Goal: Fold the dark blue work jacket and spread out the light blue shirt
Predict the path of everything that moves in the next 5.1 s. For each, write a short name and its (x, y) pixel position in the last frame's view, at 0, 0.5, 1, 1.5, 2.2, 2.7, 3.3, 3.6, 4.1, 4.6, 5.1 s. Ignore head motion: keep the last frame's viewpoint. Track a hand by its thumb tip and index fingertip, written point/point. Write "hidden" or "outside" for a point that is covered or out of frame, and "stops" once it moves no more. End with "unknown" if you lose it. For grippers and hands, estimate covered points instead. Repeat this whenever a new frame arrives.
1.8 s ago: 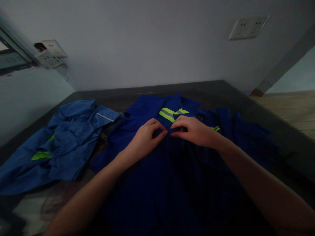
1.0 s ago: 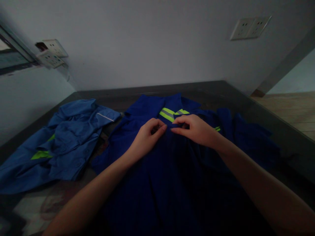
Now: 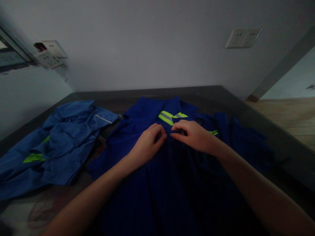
left hand: (165, 135)/(164, 139) (167, 136)/(166, 137) (170, 139)/(169, 135) (167, 136)/(168, 133) (168, 135)/(167, 134) (167, 142)/(163, 145) (166, 135)/(164, 137) (167, 134)/(165, 135) (165, 131)/(163, 132) (164, 130)/(161, 133) (165, 133)/(161, 137)
right hand: (171, 135)/(170, 136) (172, 134)/(170, 137) (172, 136)/(171, 135) (172, 136)/(172, 137) (180, 123)/(181, 125) (191, 115)/(192, 116) (174, 132)/(168, 133) (170, 141)/(170, 134) (168, 140)/(168, 135) (167, 134)/(170, 136) (167, 136)/(168, 137)

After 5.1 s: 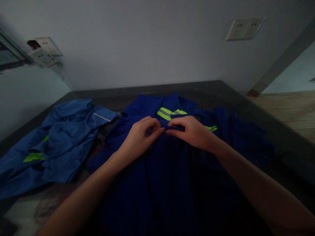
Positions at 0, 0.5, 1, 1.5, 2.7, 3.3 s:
dark blue work jacket with reflective stripes: (167, 158) (167, 158) (167, 157) (166, 158) (168, 157) (174, 156)
left hand: (163, 129)/(159, 133) (163, 128)/(159, 134) (162, 129)/(158, 136) (160, 132)/(159, 137) (167, 134)/(164, 137) (150, 133)/(148, 131)
right hand: (165, 132)/(166, 134) (167, 127)/(169, 130) (168, 127)/(170, 129) (166, 134)/(166, 136) (172, 130)/(171, 133) (237, 86)/(237, 89)

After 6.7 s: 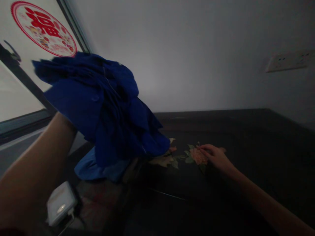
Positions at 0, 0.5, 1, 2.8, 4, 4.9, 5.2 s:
dark blue work jacket with reflective stripes: hidden (119, 151) (123, 150) (130, 154) (127, 153) stops
right hand: (202, 149)/(198, 150) (199, 154)/(196, 156) (197, 156)/(194, 157) (198, 156)/(194, 156) (196, 168)/(190, 169) stops

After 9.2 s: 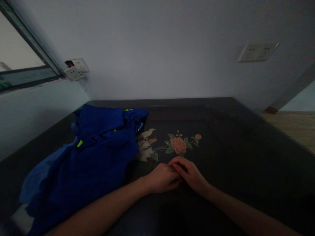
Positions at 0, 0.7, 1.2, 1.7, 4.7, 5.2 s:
dark blue work jacket with reflective stripes: (94, 154) (94, 154) (105, 154) (107, 152) hidden (137, 159)
left hand: (178, 182)/(178, 181) (151, 155)/(156, 140) (87, 133)/(85, 128) (92, 135)/(82, 129) unknown
right hand: (173, 165)/(170, 167) (173, 167)/(169, 168) (155, 166)/(149, 163) (119, 129)/(117, 117) (220, 148)/(211, 139) (209, 165)/(204, 160)

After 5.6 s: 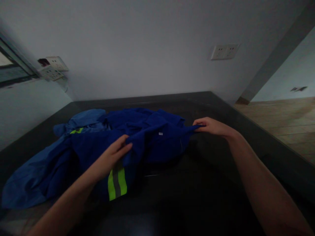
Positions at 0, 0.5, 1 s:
dark blue work jacket with reflective stripes: (133, 141) (139, 141) (140, 147)
right hand: (193, 132)/(194, 132) (200, 122)/(200, 120) (197, 138)/(196, 134)

